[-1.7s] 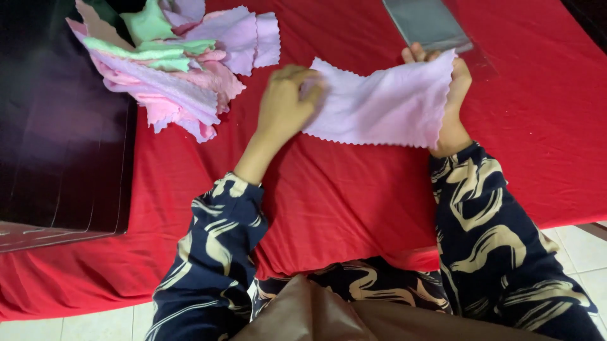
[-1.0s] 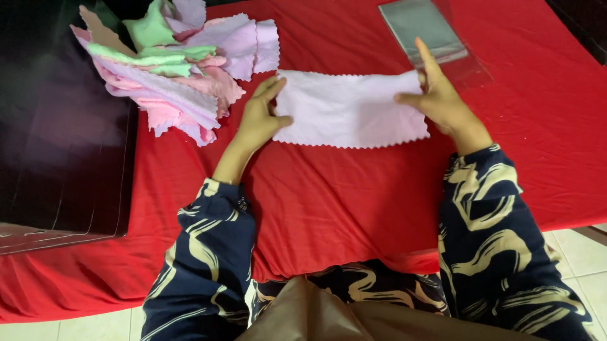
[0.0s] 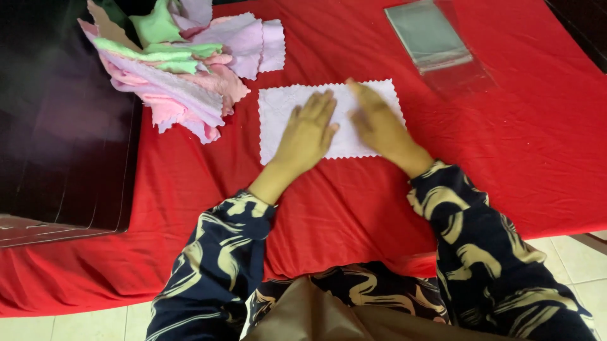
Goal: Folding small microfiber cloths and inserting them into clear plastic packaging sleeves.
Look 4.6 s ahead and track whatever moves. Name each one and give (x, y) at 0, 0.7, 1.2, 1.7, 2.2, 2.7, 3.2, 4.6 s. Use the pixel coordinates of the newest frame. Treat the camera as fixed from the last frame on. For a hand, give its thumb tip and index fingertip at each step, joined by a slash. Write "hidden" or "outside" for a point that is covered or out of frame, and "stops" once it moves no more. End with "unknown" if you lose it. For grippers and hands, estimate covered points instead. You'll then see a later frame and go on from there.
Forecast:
pink and lilac microfiber cloth: (334, 119) (331, 119) (340, 117) (345, 114) stops
left hand: (336, 125)/(336, 101) (284, 107)/(266, 90) (281, 110)/(274, 90) (276, 118)/(274, 95) (282, 143)/(266, 94) (281, 150)/(282, 109) (280, 150)/(282, 110) (292, 122)/(279, 121)
right hand: (351, 111)/(347, 86) (376, 103)/(392, 102) (343, 97)/(352, 66) (304, 113)/(298, 94) (344, 99)/(351, 75) (301, 110)/(298, 90) (385, 88)/(394, 70) (385, 93)/(395, 76)

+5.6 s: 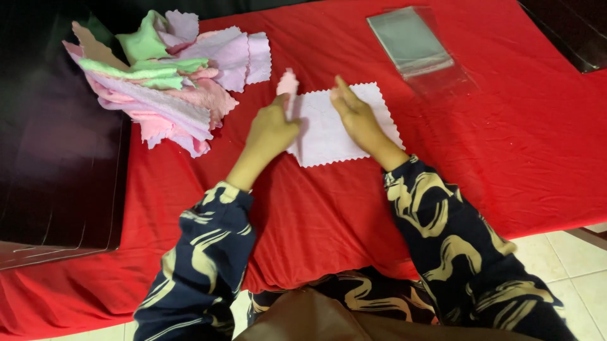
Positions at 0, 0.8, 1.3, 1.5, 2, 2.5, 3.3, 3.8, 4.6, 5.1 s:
left hand: (303, 122)/(290, 99) (305, 115)/(301, 94) (298, 114)/(295, 94) (299, 115)/(295, 96) (310, 121)/(302, 102) (311, 121)/(300, 103) (325, 141)/(310, 114) (306, 115)/(299, 96) (320, 119)/(319, 99) (321, 138)/(333, 122)
right hand: (332, 90)/(337, 75) (309, 137)/(304, 114) (305, 133)/(302, 112) (311, 138)/(313, 106) (320, 142)/(323, 108) (325, 143)/(327, 108) (325, 157)/(329, 112) (328, 161)/(331, 114) (328, 161)/(330, 112) (327, 164)/(330, 108)

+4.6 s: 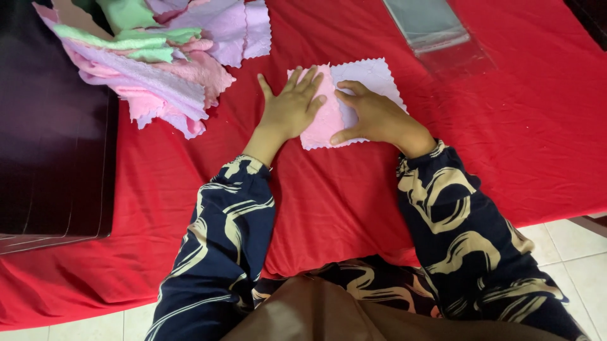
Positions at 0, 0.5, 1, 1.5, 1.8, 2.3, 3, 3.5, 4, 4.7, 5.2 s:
pink and lilac microfiber cloth: (345, 103) (345, 103) (348, 103) (346, 104) (345, 103) (348, 103) (345, 103) (331, 102) (324, 102) stops
left hand: (323, 99)/(322, 77) (325, 119)/(337, 102) (302, 67)/(294, 49) (321, 106)/(309, 83) (298, 101)/(289, 76) (334, 115)/(326, 92) (334, 116)/(326, 93) (325, 99)/(329, 72) (313, 81)/(327, 79) (293, 72)/(301, 72) (299, 94)/(298, 75)
right hand: (331, 144)/(334, 91) (331, 147)/(334, 86) (331, 145)/(330, 98) (329, 148)/(332, 99) (330, 148)/(331, 99) (379, 111)/(407, 115) (381, 117)/(398, 114) (343, 106)/(343, 92) (324, 129)/(321, 126) (317, 140)/(316, 138) (316, 146)/(312, 143)

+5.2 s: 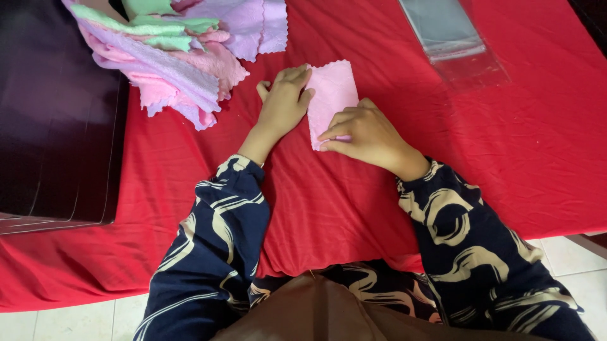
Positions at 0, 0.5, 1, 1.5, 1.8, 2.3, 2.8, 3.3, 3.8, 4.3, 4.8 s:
left hand: (310, 93)/(310, 73) (361, 129)/(339, 92) (363, 131)/(327, 87) (365, 139)/(324, 86) (328, 141)/(315, 84) (326, 146)/(310, 81) (340, 106)/(332, 84) (301, 94)/(296, 71) (338, 154)/(341, 129) (328, 131)/(328, 127) (335, 142)/(336, 97)
right hand: (325, 145)/(322, 142) (362, 97)/(350, 86) (338, 105)/(331, 83) (334, 86)/(334, 60) (336, 133)/(325, 108) (326, 99)/(315, 87) (337, 103)/(343, 73) (370, 88)/(377, 64) (355, 116)/(333, 101) (368, 114)/(338, 112) (348, 115)/(341, 108)

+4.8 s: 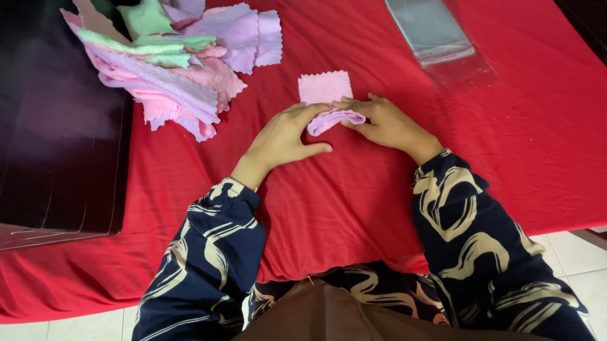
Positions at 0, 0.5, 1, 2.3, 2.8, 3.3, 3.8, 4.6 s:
pink and lilac microfiber cloth: (329, 104) (328, 100) (328, 97) (324, 94) (338, 89) (334, 116) stops
left hand: (331, 150)/(330, 106) (314, 115)/(297, 102) (308, 112)/(318, 97) (308, 108)/(293, 90) (309, 99)/(307, 115) (336, 121)/(303, 76) (328, 123)/(334, 104) (331, 125)/(333, 107)
right hand: (343, 122)/(336, 116) (349, 109)/(345, 104) (350, 95)/(348, 90) (341, 99)/(352, 83) (357, 79)/(361, 66) (342, 96)/(344, 74) (404, 62)/(416, 42) (408, 61)/(421, 56)

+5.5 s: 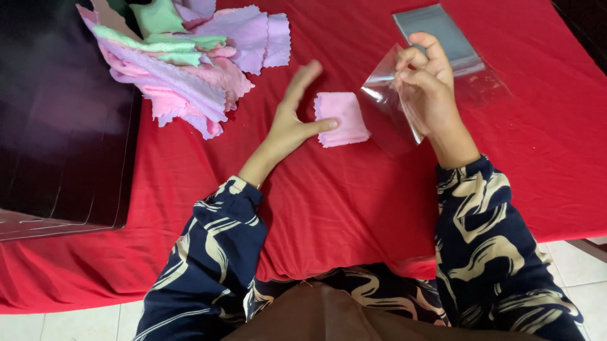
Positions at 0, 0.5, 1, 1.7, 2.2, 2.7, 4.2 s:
pink and lilac microfiber cloth: (340, 118) (340, 119) (334, 118) (406, 59) (381, 62) (330, 124) (325, 120)
clear plastic sleeve: (394, 100) (331, 95) (285, 90) (296, 93) (301, 98) (300, 95) (296, 87)
left hand: (338, 124)/(319, 67) (323, 102)/(302, 61) (291, 83)/(255, 55) (306, 108)/(292, 96) (307, 107)/(301, 99) (302, 115)/(302, 109) (303, 99)/(301, 102)
right hand: (402, 77)/(412, 41) (393, 66)/(378, 67) (338, 113)/(355, 111) (412, 59)/(412, 50) (376, 77)/(381, 59) (352, 136)/(323, 124) (347, 124)/(323, 117)

